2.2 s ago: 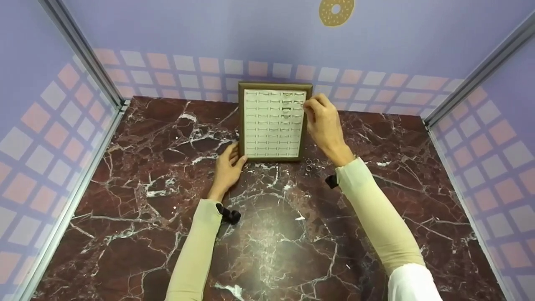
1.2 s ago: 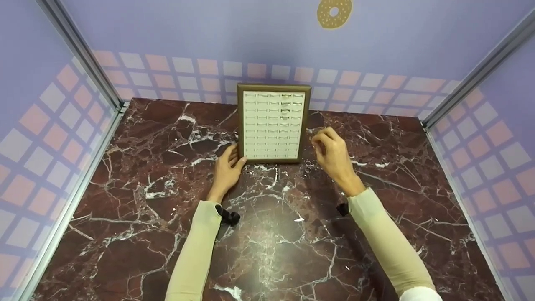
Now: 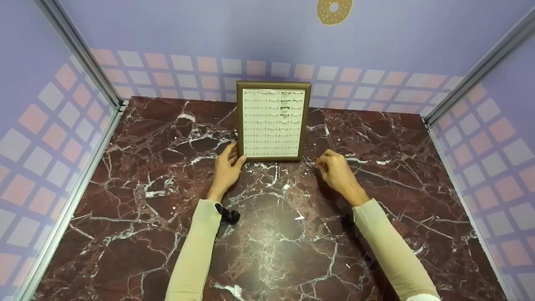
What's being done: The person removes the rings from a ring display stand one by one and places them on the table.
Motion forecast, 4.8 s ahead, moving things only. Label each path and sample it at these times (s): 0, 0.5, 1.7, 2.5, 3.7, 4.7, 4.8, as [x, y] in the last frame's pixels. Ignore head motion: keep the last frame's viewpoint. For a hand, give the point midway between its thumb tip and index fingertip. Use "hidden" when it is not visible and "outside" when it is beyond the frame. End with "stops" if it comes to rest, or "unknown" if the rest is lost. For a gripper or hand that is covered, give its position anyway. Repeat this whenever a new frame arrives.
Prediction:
silver ring: [285, 115] [285, 115] [285, 115] [285, 115] [285, 114] [297, 124] [300, 126]
right hand: [315, 162] [316, 166] [303, 135] [287, 117] [284, 113] [296, 122] [299, 124]

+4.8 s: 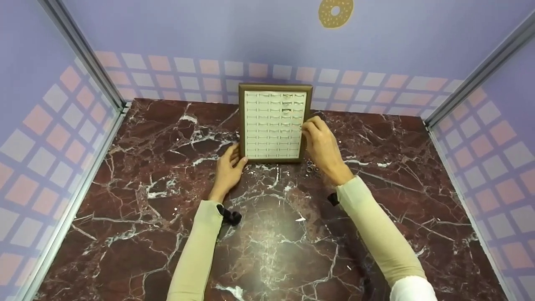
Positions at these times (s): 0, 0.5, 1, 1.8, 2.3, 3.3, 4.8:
silver ring: [302, 128] [312, 140] [319, 156] [324, 169] [324, 170] hidden hidden
right hand: [300, 126] [311, 138] [318, 152] [324, 166] [324, 167] [296, 123] [284, 108]

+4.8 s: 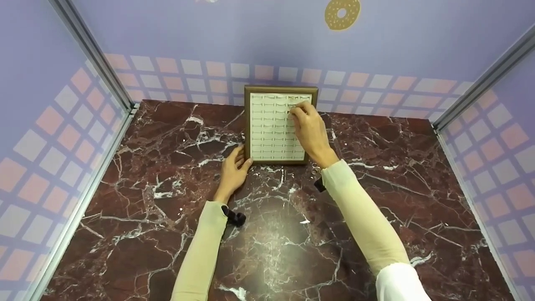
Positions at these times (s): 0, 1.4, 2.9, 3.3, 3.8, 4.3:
dark wide ring: [291, 112] [298, 124] [313, 158] [314, 167] [314, 175] [314, 179]
right hand: [290, 110] [297, 122] [312, 156] [313, 164] [314, 172] [313, 176]

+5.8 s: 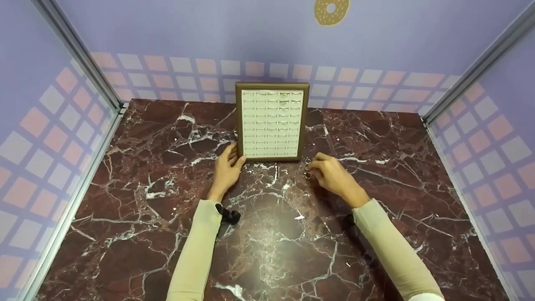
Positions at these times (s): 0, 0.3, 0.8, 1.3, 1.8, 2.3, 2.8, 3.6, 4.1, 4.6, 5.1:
silver band ring: [284, 101] [284, 101] [284, 101] [284, 101] [284, 101] [284, 101] [282, 101] [282, 101] [285, 101] [288, 107] [293, 116]
right hand: [307, 167] [304, 157] [297, 137] [288, 120] [283, 109] [281, 101] [280, 100] [281, 100] [284, 101] [287, 105] [293, 113]

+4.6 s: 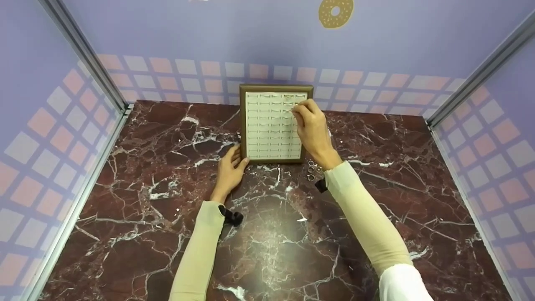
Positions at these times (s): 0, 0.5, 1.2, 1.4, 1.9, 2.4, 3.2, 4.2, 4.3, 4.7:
silver band ring: [292, 110] [297, 118] [306, 130] [308, 134] [314, 147] [319, 159] [318, 176] stops
right hand: [291, 108] [296, 116] [305, 128] [308, 134] [313, 147] [318, 157] [317, 173] [319, 176] [319, 176] [317, 171]

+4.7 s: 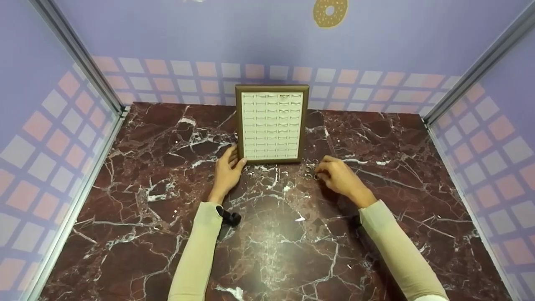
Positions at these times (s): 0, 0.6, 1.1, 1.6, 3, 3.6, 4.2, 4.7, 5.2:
gold ring: [284, 96] [284, 96] [284, 96] [284, 96] [286, 96] [290, 101] [300, 112] [307, 125] [312, 138]
right hand: [314, 170] [303, 136] [292, 108] [286, 97] [285, 96] [289, 99] [299, 110] [306, 125] [312, 138]

